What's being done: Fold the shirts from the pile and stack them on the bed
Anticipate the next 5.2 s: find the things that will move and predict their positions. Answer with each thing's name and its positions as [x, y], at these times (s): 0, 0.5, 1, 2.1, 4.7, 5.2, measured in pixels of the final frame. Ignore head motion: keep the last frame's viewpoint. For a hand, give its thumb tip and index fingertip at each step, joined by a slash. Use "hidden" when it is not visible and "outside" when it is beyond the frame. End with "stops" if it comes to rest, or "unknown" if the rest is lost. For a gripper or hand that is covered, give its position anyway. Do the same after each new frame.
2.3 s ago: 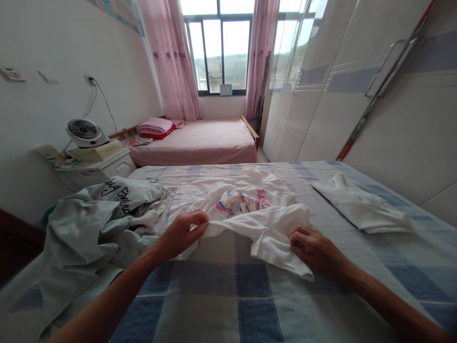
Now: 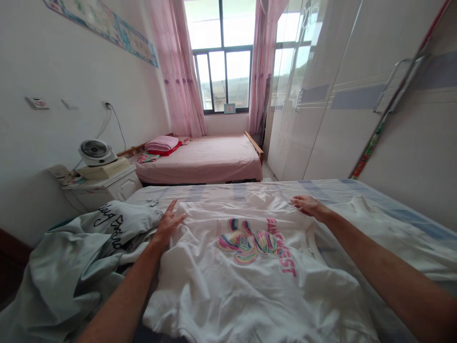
white T-shirt with colorful print: [243, 262] [244, 252] [246, 250] [241, 248] hidden [248, 258]
left hand: [188, 212]/[179, 201] [187, 200]/[189, 194] [195, 197]/[192, 193] [185, 200]/[181, 189] unknown
right hand: [290, 200]/[289, 201] [284, 187]/[278, 183] [277, 185]/[277, 184] [268, 184]/[267, 184] unknown

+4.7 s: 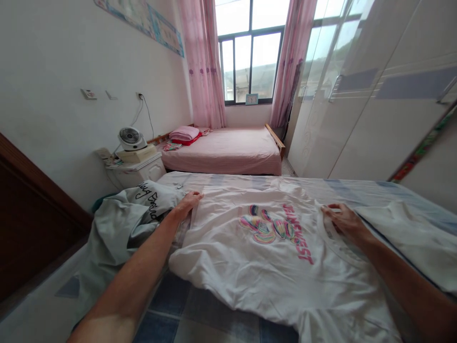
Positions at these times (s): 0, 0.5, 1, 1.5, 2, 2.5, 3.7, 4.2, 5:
white T-shirt with colorful print: hidden [265, 246] [268, 149] [273, 205] [270, 206] [271, 208] [275, 218] [269, 218] [267, 220]

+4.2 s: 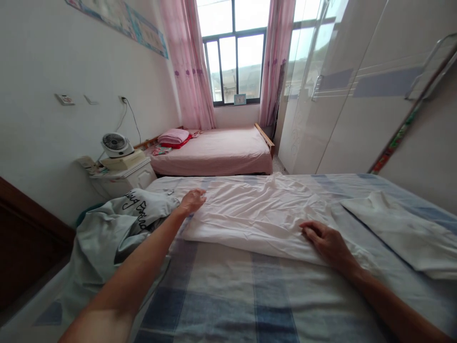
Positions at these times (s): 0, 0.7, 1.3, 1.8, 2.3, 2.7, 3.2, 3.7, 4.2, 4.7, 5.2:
white T-shirt with colorful print: [261, 217] [259, 219] [255, 222] [257, 223] [251, 219] [253, 221] [254, 221] [258, 217] stops
left hand: [204, 198]/[206, 194] [205, 188]/[205, 189] [211, 185]/[215, 184] [213, 183]/[214, 187] [202, 170]/[203, 171] [210, 182]/[211, 182] [210, 180]/[210, 179] [209, 217]/[209, 206] [217, 242]/[213, 224] [184, 229]/[184, 232] [182, 235]/[181, 239]
right hand: [305, 228]/[300, 227] [305, 230]/[301, 230] [279, 185]/[269, 179] [274, 179]/[271, 180] [277, 168]/[279, 169] [273, 174]/[273, 176] [278, 168]/[276, 164] [324, 240]/[320, 224] [328, 241]/[323, 224] stops

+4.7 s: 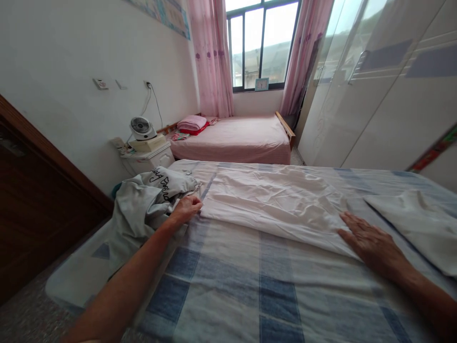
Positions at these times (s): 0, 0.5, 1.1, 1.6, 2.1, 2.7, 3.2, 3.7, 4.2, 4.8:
left hand: [201, 205]/[201, 208] [199, 210]/[197, 213] [222, 203]/[223, 204] [300, 206]/[307, 203] [294, 208]/[291, 209] [291, 205]/[295, 201] [292, 209]/[301, 205] [292, 220]/[301, 225] [297, 212]/[294, 215] [301, 211]/[298, 214]
right hand: [343, 235]/[339, 219] [344, 235]/[339, 220] [344, 226]/[337, 213] [328, 209]/[315, 196] [324, 209]/[314, 199] [323, 206]/[320, 197] [337, 206]/[332, 201] [360, 246]/[348, 242] [343, 218]/[342, 218] [394, 229]/[387, 232]

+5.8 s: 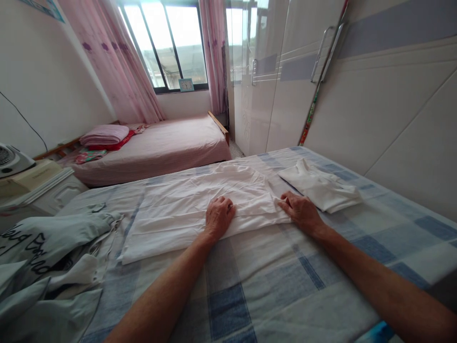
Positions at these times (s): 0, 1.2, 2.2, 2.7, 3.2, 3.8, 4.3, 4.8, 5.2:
white T-shirt with colorful print: [207, 208] [210, 208] [215, 210] [210, 210] [215, 216] [220, 215] [218, 215] [212, 216] [211, 214]
left hand: [235, 206]/[232, 210] [159, 209]/[162, 202] [157, 189]/[160, 185] [135, 204]/[140, 202] [123, 224]/[137, 218] [151, 201]/[156, 201] [140, 196]/[142, 201] [142, 198]/[143, 202] [155, 203]/[157, 199]
right hand: [282, 201]/[282, 200] [256, 197]/[252, 190] [239, 166]/[240, 165] [255, 179]/[253, 177] [260, 199]/[258, 200] [262, 185]/[263, 183] [263, 181]/[265, 182] [261, 176]/[262, 179] [263, 179]/[263, 183]

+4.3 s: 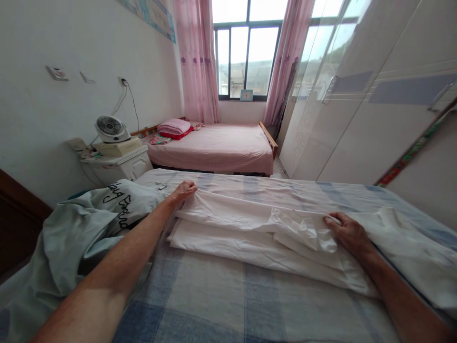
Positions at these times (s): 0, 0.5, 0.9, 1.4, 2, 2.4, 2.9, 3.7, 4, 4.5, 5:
white T-shirt with colorful print: [261, 236] [253, 234] [255, 233] [249, 234] [249, 233] [250, 233] [250, 234] [260, 233] [256, 233] [262, 234] [263, 237]
left hand: [194, 188]/[194, 193] [194, 190]/[193, 194] [205, 200]/[206, 195] [277, 217]/[276, 210] [269, 221]/[274, 211] [293, 232]/[303, 231] [294, 233]/[299, 234] [268, 237]/[259, 217] [188, 214]/[186, 216] [192, 211]/[183, 222] [200, 209]/[196, 208]
right hand: [326, 218]/[326, 219] [324, 211]/[323, 214] [331, 217]/[327, 221] [315, 230]/[313, 233] [324, 230]/[312, 218] [302, 219]/[301, 220] [308, 208]/[303, 207] [299, 242]/[299, 224] [300, 242]/[300, 224] [268, 247]/[265, 228] [278, 241]/[274, 222]

